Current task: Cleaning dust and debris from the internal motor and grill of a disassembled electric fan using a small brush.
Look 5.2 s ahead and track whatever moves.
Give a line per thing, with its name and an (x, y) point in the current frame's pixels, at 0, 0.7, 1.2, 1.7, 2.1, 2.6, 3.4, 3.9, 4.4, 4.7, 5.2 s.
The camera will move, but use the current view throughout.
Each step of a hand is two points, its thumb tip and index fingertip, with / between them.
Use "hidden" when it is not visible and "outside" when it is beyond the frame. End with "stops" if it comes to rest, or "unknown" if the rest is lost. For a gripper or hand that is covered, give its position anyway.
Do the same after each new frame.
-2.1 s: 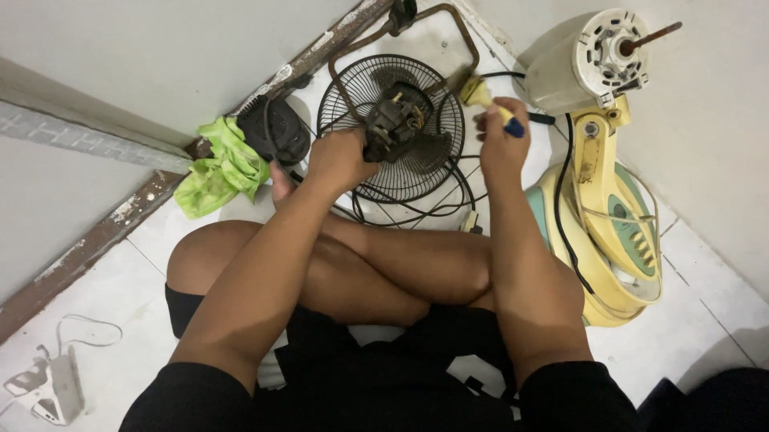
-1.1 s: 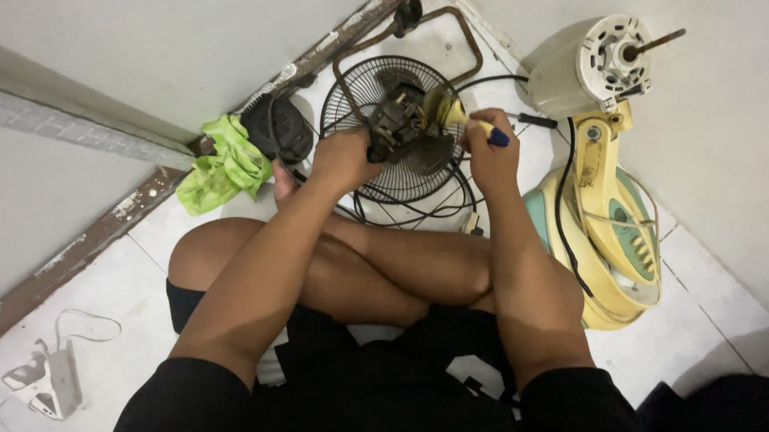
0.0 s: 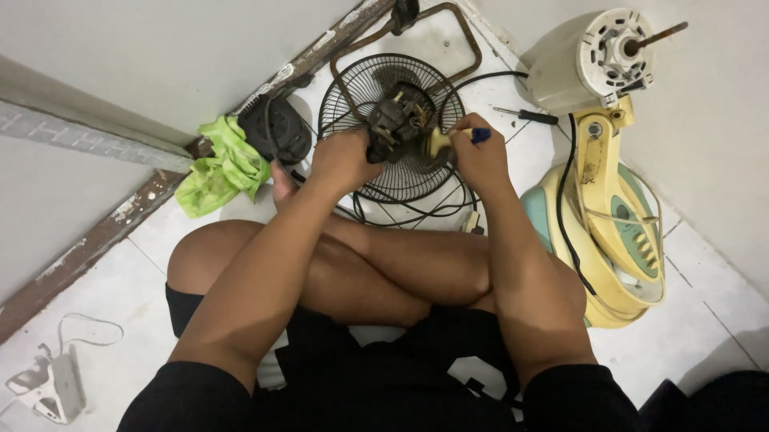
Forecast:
yellow brush with blue handle tip: (449, 140) (448, 143) (456, 126) (462, 117) (453, 129) (457, 128) (455, 127) stops
left hand: (377, 168)/(362, 154) (376, 168)/(361, 154) (378, 169)/(360, 153) (378, 169)/(360, 155) (378, 171)/(361, 154) (376, 170)/(362, 158) (375, 169)/(359, 157) (381, 174)/(363, 158) (392, 151)/(365, 136) stops

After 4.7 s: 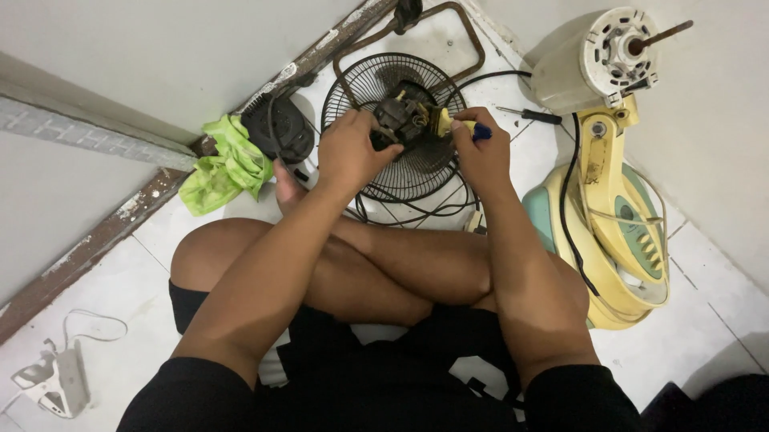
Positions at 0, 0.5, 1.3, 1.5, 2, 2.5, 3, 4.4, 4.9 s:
left hand: (397, 148)/(372, 129) (396, 143)/(374, 129) (393, 145)/(373, 129) (392, 145)/(372, 130) (393, 141)/(372, 128) (379, 126)/(370, 131) (371, 127)/(372, 131) (381, 171)/(362, 164) (379, 164)/(361, 167)

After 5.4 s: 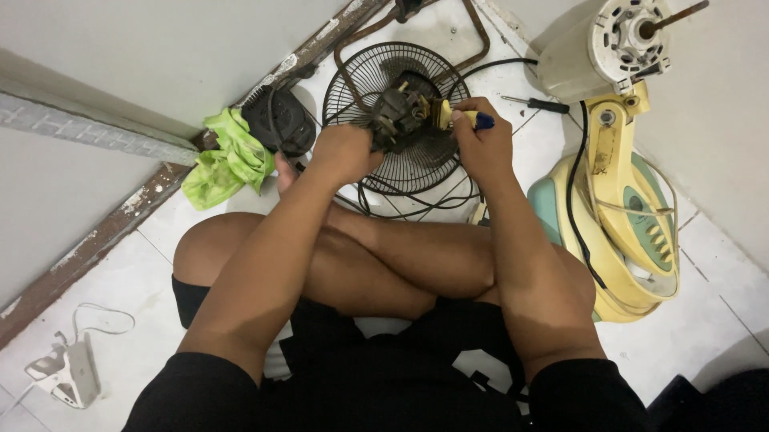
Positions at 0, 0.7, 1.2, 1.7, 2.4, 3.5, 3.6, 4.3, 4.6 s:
yellow brush with blue handle tip: (457, 116) (455, 127) (457, 124) (464, 111) (460, 132) (457, 141) (459, 135) (489, 125) (501, 102)
right hand: (458, 115)/(456, 109) (462, 116)/(456, 117) (458, 115)/(454, 117) (474, 117)/(477, 109) (461, 137)/(466, 128) (475, 123)/(472, 128) (469, 121)/(469, 121) (501, 111)/(499, 111) (502, 105)/(504, 104)

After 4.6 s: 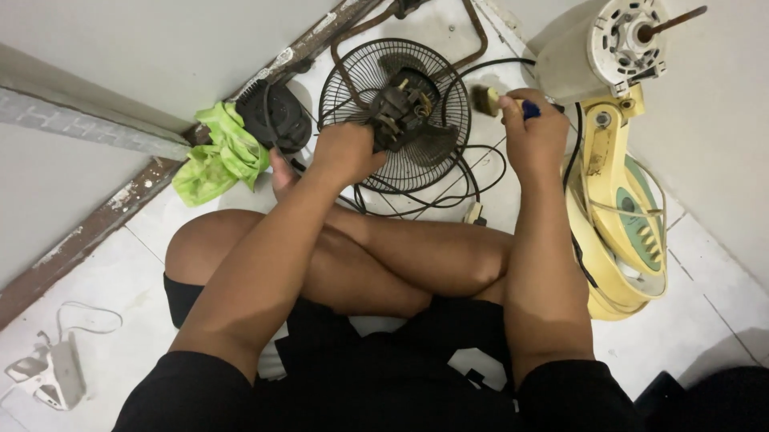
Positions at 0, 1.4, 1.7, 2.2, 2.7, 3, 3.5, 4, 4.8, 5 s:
yellow brush with blue handle tip: (501, 103) (437, 167) (445, 136) (448, 138) (460, 132) (439, 150) (428, 161) (497, 116) (460, 129) (474, 124)
left hand: (380, 157)/(359, 158) (379, 156)/(362, 156) (380, 154)/(360, 157) (381, 156)/(360, 160) (381, 154)/(362, 159) (382, 155)/(362, 155) (383, 155)/(362, 158) (406, 183)/(393, 159) (363, 152)/(350, 164) (365, 154)/(350, 165)
right hand: (503, 107)/(504, 106) (447, 167)/(441, 163) (449, 147)/(447, 136) (456, 150)/(452, 138) (468, 137)/(465, 129) (451, 141)/(445, 136) (444, 154)/(436, 147) (508, 107)/(506, 107) (476, 117)/(471, 117) (492, 110)/(486, 110)

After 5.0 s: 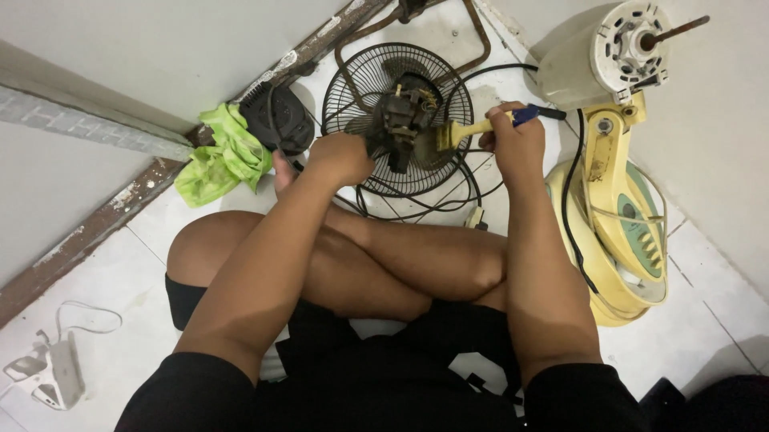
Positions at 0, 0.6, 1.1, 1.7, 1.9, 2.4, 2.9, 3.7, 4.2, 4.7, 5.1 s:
yellow brush with blue handle tip: (475, 128) (467, 127) (495, 101) (502, 94) (494, 105) (484, 106) (500, 94) (502, 104) (499, 103) (452, 59) (424, 23)
left hand: (366, 157)/(351, 168) (390, 154)/(368, 161) (405, 166)/(376, 157) (378, 155)/(369, 132) (375, 154)/(368, 128) (390, 164)/(375, 142) (404, 167)/(379, 158) (374, 146)/(348, 99) (386, 138)/(368, 107) (417, 194)/(420, 177) (412, 198)/(410, 180)
right hand: (493, 114)/(487, 115) (487, 114)/(485, 115) (525, 98)/(518, 98) (522, 98)/(521, 92) (507, 101)/(505, 98) (507, 104)/(500, 101) (509, 101)/(507, 96) (528, 101)/(522, 99) (524, 99)/(518, 97) (474, 62)/(477, 49) (419, 22)/(423, 15)

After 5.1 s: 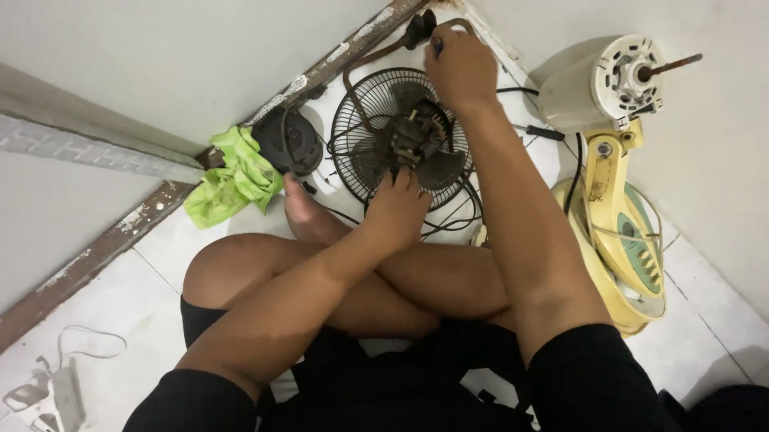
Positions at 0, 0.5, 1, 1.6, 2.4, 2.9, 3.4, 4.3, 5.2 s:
yellow brush with blue handle tip: (435, 50) (418, 65) (357, 80) (424, 36) (464, 37) (464, 66) (504, 46) (480, 127) (474, 147)
right hand: (431, 50)/(434, 43) (417, 46)/(424, 35) (361, 58)/(365, 66) (426, 27)/(433, 28) (470, 20)/(476, 23) (485, 51)/(481, 58) (524, 44)/(521, 38) (496, 107)/(491, 106) (474, 165)/(475, 147)

